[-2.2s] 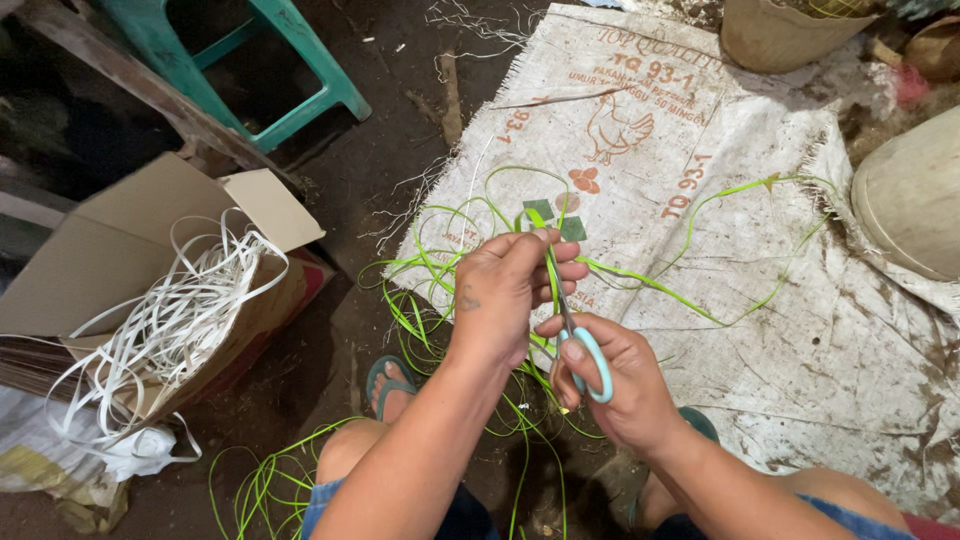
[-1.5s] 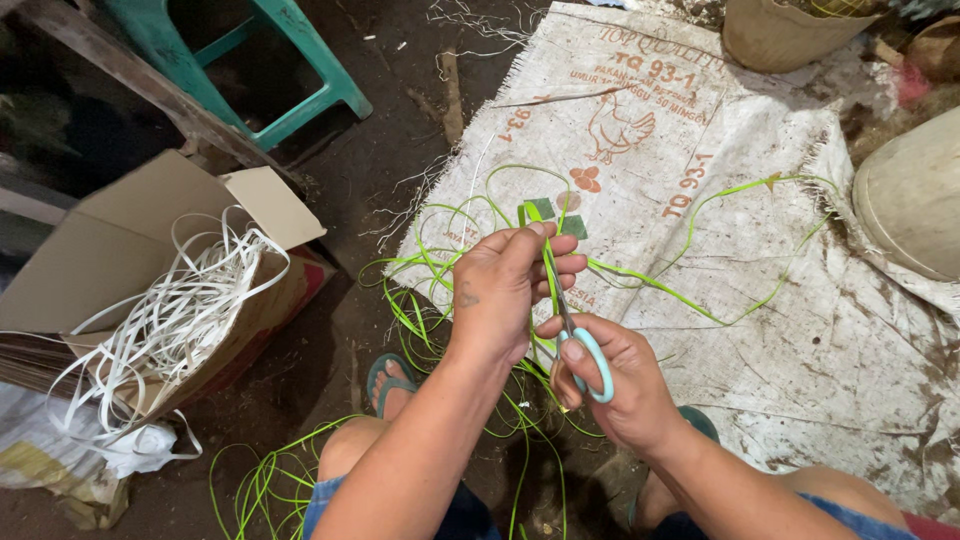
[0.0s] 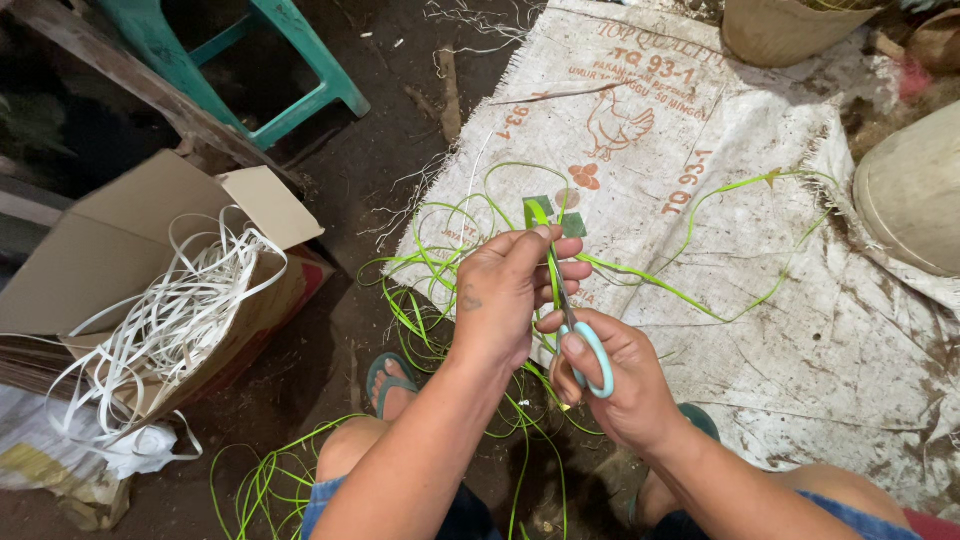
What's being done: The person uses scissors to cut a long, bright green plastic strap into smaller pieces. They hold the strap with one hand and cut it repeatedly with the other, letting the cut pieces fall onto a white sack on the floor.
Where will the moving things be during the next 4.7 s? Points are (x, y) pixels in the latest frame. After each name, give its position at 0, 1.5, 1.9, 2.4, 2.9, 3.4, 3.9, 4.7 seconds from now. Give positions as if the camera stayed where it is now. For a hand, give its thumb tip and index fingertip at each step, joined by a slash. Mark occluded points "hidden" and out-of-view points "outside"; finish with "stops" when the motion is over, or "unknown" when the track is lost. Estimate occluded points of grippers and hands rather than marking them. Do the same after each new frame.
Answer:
left hand: (543, 231)/(562, 236) (543, 228)/(562, 237) (528, 218)/(548, 223) (536, 223)/(557, 230) (530, 219)/(548, 225) (540, 228)/(560, 234) (526, 218)/(545, 223) (536, 228)/(555, 234)

